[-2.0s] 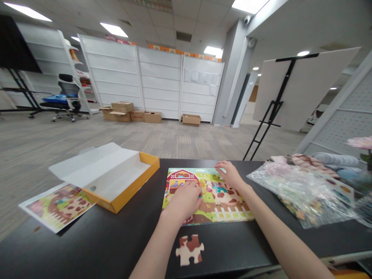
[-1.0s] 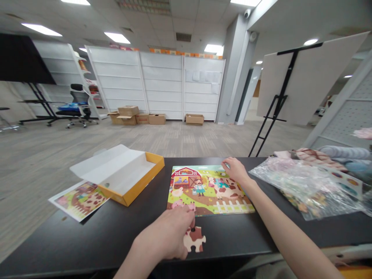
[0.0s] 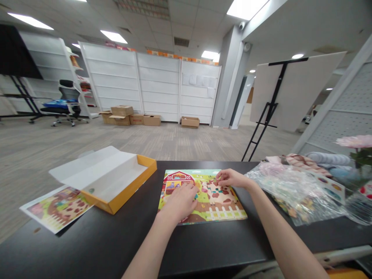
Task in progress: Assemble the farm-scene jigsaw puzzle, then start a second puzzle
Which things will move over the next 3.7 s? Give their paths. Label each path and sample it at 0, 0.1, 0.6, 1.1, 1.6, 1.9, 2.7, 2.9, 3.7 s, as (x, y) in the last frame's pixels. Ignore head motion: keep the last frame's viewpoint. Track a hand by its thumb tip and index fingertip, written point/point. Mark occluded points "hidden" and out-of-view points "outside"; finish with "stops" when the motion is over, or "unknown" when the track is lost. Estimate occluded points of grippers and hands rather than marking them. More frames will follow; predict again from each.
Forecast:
left hand: (196, 200)/(197, 197) (196, 200)/(197, 198) (197, 200)/(197, 199) (196, 200)/(197, 199) (176, 190)/(174, 182) (174, 191)/(171, 183) (171, 199)/(173, 192) (172, 199)/(173, 193) (174, 202)/(178, 198)
right hand: (218, 185)/(218, 182) (218, 187)/(217, 183) (217, 187)/(216, 186) (215, 190)/(213, 187) (228, 184)/(230, 180) (225, 188)/(226, 183) (333, 210)/(351, 216) (326, 208)/(335, 208) unknown

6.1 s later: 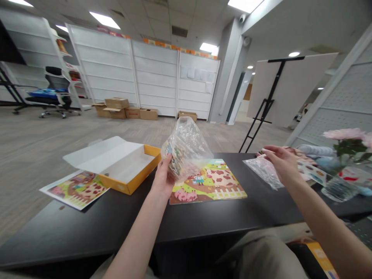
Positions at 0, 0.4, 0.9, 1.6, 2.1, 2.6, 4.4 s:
clear printed plastic bag for puzzle pieces: (182, 150) (184, 152) (187, 158) (188, 168) (190, 166) (176, 150) (192, 166)
right hand: (267, 152)/(266, 148) (195, 158)/(192, 159) (194, 162)/(194, 162) (192, 169)/(194, 165) (196, 164)/(196, 162) (206, 171)/(206, 167) unknown

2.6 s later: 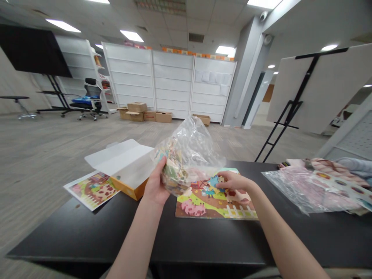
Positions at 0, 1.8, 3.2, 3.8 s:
clear printed plastic bag for puzzle pieces: (185, 158) (201, 178) (207, 185) (209, 186)
left hand: (168, 155)/(171, 152) (195, 171)/(191, 166) (195, 167)/(195, 168) (195, 167)/(197, 169)

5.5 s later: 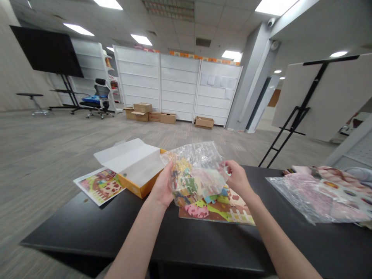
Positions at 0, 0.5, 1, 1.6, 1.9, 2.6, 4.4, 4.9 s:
clear printed plastic bag for puzzle pieces: (195, 173) (207, 185) (210, 185) (182, 164) (196, 170) (206, 184) (208, 191) (211, 194)
yellow patterned puzzle pieces: hidden hidden (214, 167) (235, 181) (237, 188) stops
left hand: (175, 162)/(185, 160) (191, 167)/(194, 167) (189, 167)/(194, 167) (161, 160)/(172, 156) (172, 160)/(181, 159) (190, 165)/(194, 166) (193, 214)/(195, 200) (195, 219)/(199, 204)

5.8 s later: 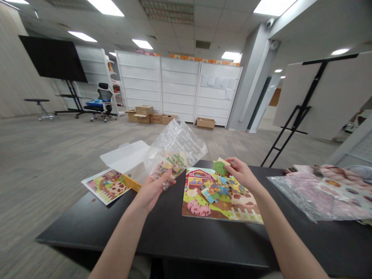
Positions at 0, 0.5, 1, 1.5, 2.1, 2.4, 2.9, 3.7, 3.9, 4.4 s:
clear printed plastic bag for puzzle pieces: (174, 151) (197, 153) (211, 173) (217, 177) (183, 144) (185, 146) (200, 152) (300, 186) (297, 189) (306, 192)
green tree puzzle piece: (221, 167) (226, 187) stops
handful of colorful puzzle pieces: (174, 163) (193, 167) (214, 184) (214, 185) (220, 178) (197, 198) (200, 198) stops
left hand: (174, 170)/(171, 163) (197, 176)/(193, 167) (211, 190)/(209, 179) (211, 194)/(208, 176) (183, 165)/(176, 156) (185, 166)/(178, 156) (197, 175)/(189, 159) (215, 181)/(204, 160) (207, 178)/(199, 162) (199, 183)/(199, 174)
right hand: (224, 165)/(225, 163) (227, 171)/(228, 171) (223, 176)/(220, 173) (210, 188)/(208, 182) (223, 174)/(221, 170) (197, 194)/(194, 183) (205, 177)/(205, 167) (323, 188)/(340, 182) (303, 181)/(301, 174) unknown

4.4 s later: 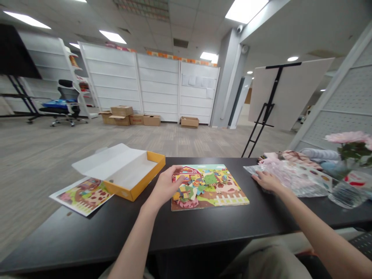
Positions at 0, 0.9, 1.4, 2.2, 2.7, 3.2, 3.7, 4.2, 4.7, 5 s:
clear printed plastic bag for puzzle pieces: (272, 173) (283, 175) stops
green tree puzzle piece: (210, 180) (210, 180) (213, 185) (223, 164) (224, 170) (223, 168) stops
left hand: (186, 178)/(185, 170) (205, 192)/(204, 179) (206, 195)/(205, 183) (207, 194)/(205, 182) (207, 194)/(205, 182) (207, 194)/(205, 182) (207, 194)/(205, 182) (203, 189)/(202, 178) stops

